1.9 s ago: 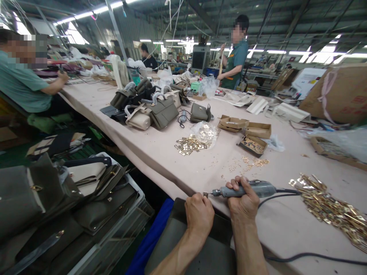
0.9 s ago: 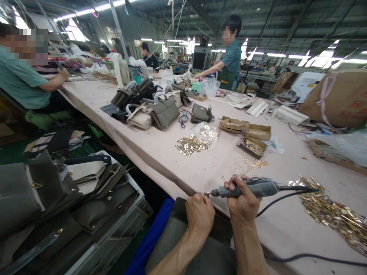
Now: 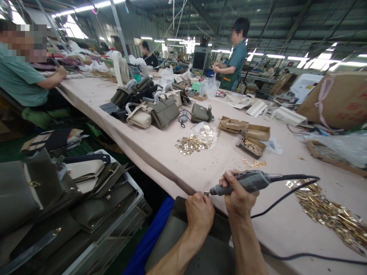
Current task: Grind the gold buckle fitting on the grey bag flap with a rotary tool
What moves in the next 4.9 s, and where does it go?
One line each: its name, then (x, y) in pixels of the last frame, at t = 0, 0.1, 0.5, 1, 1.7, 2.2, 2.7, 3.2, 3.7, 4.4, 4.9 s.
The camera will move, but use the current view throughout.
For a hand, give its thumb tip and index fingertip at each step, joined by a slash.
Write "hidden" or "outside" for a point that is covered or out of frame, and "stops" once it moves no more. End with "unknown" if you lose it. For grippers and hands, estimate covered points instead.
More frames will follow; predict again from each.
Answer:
grey corded rotary tool: (242, 183) (240, 182) (227, 177) (276, 192) (295, 212) (288, 209) (284, 207) (284, 208) (273, 188) (262, 183) (262, 184)
grey flap bag with gold buckle: (191, 240) (191, 240) (191, 241) (194, 243) (199, 249) (199, 249) (202, 248) (203, 232) (202, 227) stops
left hand: (202, 198)/(206, 202) (202, 197)/(206, 202) (202, 198)/(206, 203) (204, 199)/(207, 205) (209, 204)/(207, 208) (208, 203)/(207, 207) (210, 206)/(212, 213) (212, 205)/(210, 203) (213, 204)/(211, 206) stops
right hand: (227, 172)/(233, 175) (222, 171)/(228, 174) (207, 173)/(211, 175) (264, 190)/(267, 186) (294, 205)/(293, 206) (287, 202)/(285, 203) (286, 201)/(283, 203) (288, 199)/(285, 203) (273, 178)/(275, 182) (260, 173)/(263, 176) (261, 172)/(264, 176)

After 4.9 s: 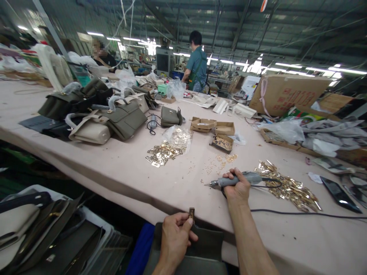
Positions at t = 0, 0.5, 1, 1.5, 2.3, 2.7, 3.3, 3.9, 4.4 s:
grey corded rotary tool: (237, 180) (237, 181) (244, 192) (233, 209) (231, 210) (231, 211) (233, 214) (225, 220) hidden
grey flap bag with gold buckle: (187, 252) (187, 255) (190, 267) outside outside outside outside outside outside
left hand: (195, 216)/(194, 219) (192, 219)/(194, 219) (192, 219)/(192, 219) (193, 220)/(192, 219) stops
right hand: (234, 169)/(237, 172) (235, 169)/(237, 172) (240, 181)/(243, 183) (229, 195)/(232, 198) (226, 196)/(230, 199) (227, 197)/(230, 199) (224, 200)/(229, 201) (202, 208)/(207, 209) unknown

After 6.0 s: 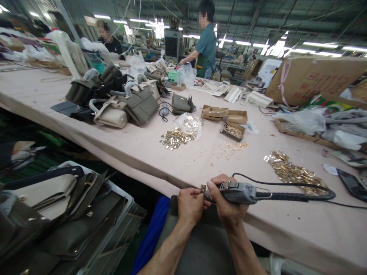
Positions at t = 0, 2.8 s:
grey flap bag with gold buckle: (198, 239) outside

